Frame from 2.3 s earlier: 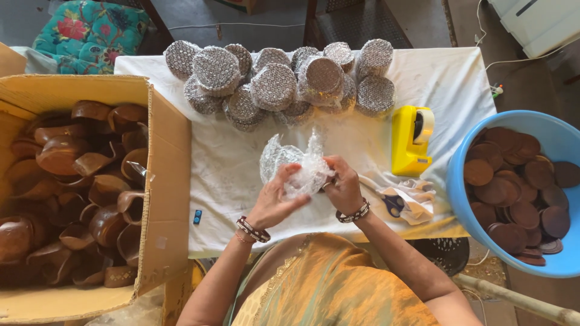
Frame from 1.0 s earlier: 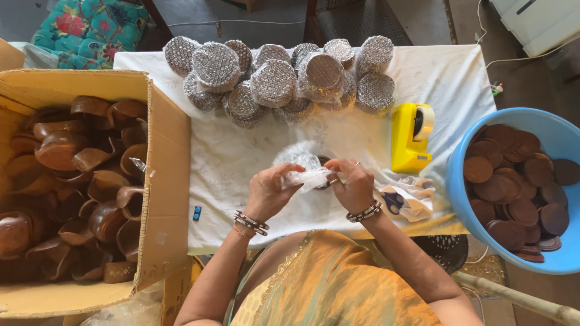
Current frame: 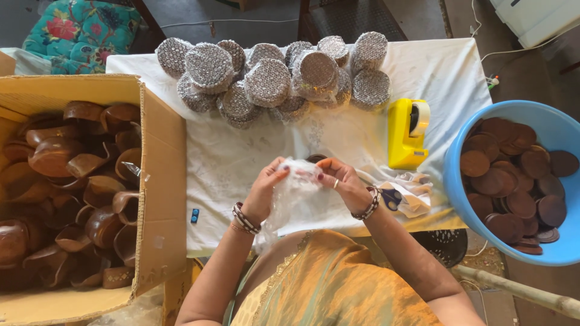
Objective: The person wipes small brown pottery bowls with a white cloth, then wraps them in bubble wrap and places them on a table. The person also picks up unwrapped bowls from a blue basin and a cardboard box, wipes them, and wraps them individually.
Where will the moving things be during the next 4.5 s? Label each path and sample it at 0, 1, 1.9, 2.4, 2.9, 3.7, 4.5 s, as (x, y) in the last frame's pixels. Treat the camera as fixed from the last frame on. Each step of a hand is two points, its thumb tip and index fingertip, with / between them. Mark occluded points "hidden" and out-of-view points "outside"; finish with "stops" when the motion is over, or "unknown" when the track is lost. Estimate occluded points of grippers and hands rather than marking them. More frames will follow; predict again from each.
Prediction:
clear bubble wrap sheet: (292, 192) (297, 165) (304, 163) (308, 173) (307, 176) (296, 183) (293, 187)
left hand: (290, 171)/(294, 170) (310, 199)/(304, 192) (247, 151)/(252, 134) (270, 169)/(282, 155) (285, 186)/(291, 183) (296, 184)/(301, 178) (273, 177)/(274, 152)
right hand: (320, 178)/(316, 169) (335, 170)/(326, 166) (350, 153)/(349, 154) (347, 155)/(343, 158) (345, 155)/(344, 157) (309, 193)/(300, 172) (329, 166)/(328, 166)

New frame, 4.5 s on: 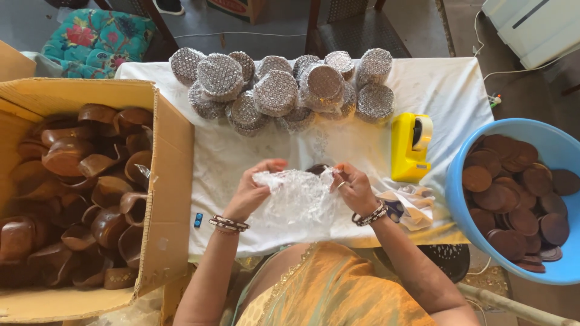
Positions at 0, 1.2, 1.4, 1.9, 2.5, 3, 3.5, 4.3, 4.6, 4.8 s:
clear bubble wrap sheet: (297, 196) (292, 196) (290, 193) (286, 196) (284, 190) (287, 187) (253, 165) (299, 185) (295, 183) (300, 181)
left hand: (277, 185)/(280, 160) (281, 179)/(283, 179) (283, 178)/(283, 177) (288, 186)/(286, 182) (292, 185)/(293, 183) (288, 187)/(288, 187) (291, 185)/(275, 156) (297, 184)/(288, 181) (302, 181)/(292, 186) (310, 192)/(298, 187)
right hand: (333, 175)/(332, 175) (323, 185)/(321, 183) (318, 183)/(318, 186) (306, 186)/(311, 190) (306, 186)/(308, 188) (313, 181)/(316, 190) (318, 178)/(311, 169) (317, 182)/(314, 173) (316, 180)/(317, 178) (319, 177)/(320, 175)

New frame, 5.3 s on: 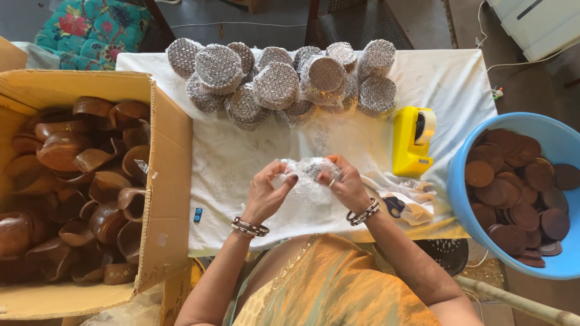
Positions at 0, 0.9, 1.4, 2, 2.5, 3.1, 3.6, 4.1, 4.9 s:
clear bubble wrap sheet: (306, 177) (282, 174) (292, 187) (273, 158) (232, 158) (261, 165) (290, 164) (309, 139) (274, 166)
small round brown bowl: (319, 173) (319, 173) (319, 173) (319, 173) (317, 175) (360, 163) stops
left hand: (295, 178)/(287, 175) (307, 180)/(304, 178) (277, 164)/(275, 160) (226, 152)/(222, 153) (279, 175)/(282, 165) (304, 195)/(309, 181) (313, 219)/(318, 208) (283, 217)/(286, 209) (280, 193)/(288, 172)
right hand: (320, 174)/(321, 164) (318, 166)/(320, 165) (320, 184)/(322, 168) (338, 156)/(339, 151) (308, 192)/(301, 167) (325, 169)/(327, 166) (328, 163)/(325, 158) (344, 153)/(343, 148) (309, 168)/(313, 150)

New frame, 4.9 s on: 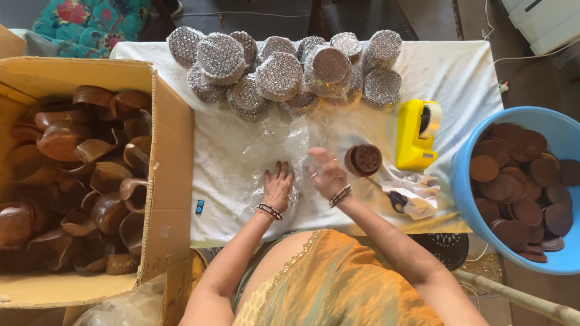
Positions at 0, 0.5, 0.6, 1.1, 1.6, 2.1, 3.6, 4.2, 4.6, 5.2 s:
clear bubble wrap sheet: (276, 163) (281, 163) (283, 163) (283, 164) (285, 166) (289, 165) (276, 167) (276, 167) (273, 171) (284, 169)
small round brown bowl: (363, 160) (363, 160) (363, 160) (363, 160) (363, 160) (363, 160) (330, 170) (326, 166) (294, 166) (308, 155)
left hand: (282, 189)/(290, 169) (295, 193)/(287, 166) (294, 182)/(288, 166) (307, 207)/(306, 169) (309, 209)/(302, 180) (304, 184)/(299, 168) (312, 208)/(309, 173) (309, 209)/(305, 182) (312, 211)/(313, 179) (318, 218)/(328, 209)
right hand: (311, 165)/(316, 147) (321, 184)/(319, 184) (327, 179)/(326, 179) (334, 182)/(335, 177) (294, 187)/(294, 168) (318, 193)/(321, 163) (333, 169)/(349, 162) (337, 163)/(336, 160) (304, 164)/(306, 156) (310, 156)/(322, 144)

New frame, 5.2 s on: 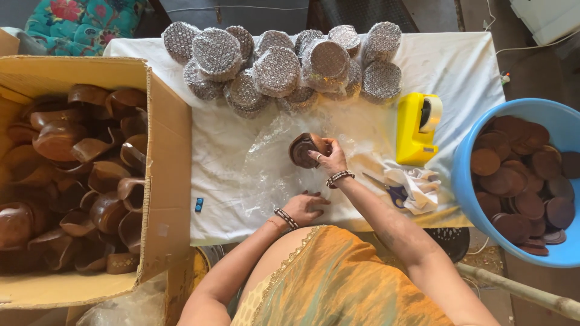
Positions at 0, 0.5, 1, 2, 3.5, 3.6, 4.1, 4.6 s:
clear bubble wrap sheet: (285, 165) (288, 168) (290, 164) (294, 168) (298, 169) (289, 172) (294, 165) (300, 158)
small round brown bowl: (308, 150) (296, 161) (296, 170) stops
left hand: (319, 214)/(329, 204) (321, 219)/(327, 206) (317, 211)/(320, 204) (301, 178)/(303, 170) (299, 193)/(306, 178) (299, 190)/(306, 177) (307, 179)/(296, 160) (294, 163)/(294, 145)
right hand: (311, 152)/(322, 139) (302, 166)/(299, 158) (303, 190)/(296, 179) (307, 191)/(299, 181) (312, 194)/(319, 163) (314, 192)/(318, 169) (309, 164)/(314, 162) (306, 180)/(297, 168)

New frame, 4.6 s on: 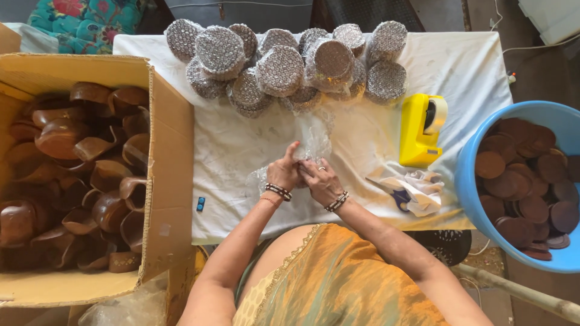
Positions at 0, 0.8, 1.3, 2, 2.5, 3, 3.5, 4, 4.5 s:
clear bubble wrap sheet: (303, 157) (292, 161) (303, 161) (309, 158) (314, 157) (301, 157) (303, 157) (304, 160) (297, 168)
left hand: (296, 162)/(297, 143) (279, 183)/(267, 179) (297, 170)/(302, 162) (307, 167)/(306, 162) (308, 168)/(304, 158) (305, 167)/(292, 138) (302, 171)/(288, 144) (304, 175)/(295, 150) (300, 171)/(291, 146)
right hand: (308, 179)/(299, 166) (305, 178)/(298, 171) (309, 179)/(303, 172) (314, 176)/(321, 164) (324, 152)/(334, 144) (315, 181)/(305, 173) (312, 180)/(304, 173) (314, 162)/(311, 150) (306, 172)/(301, 165)

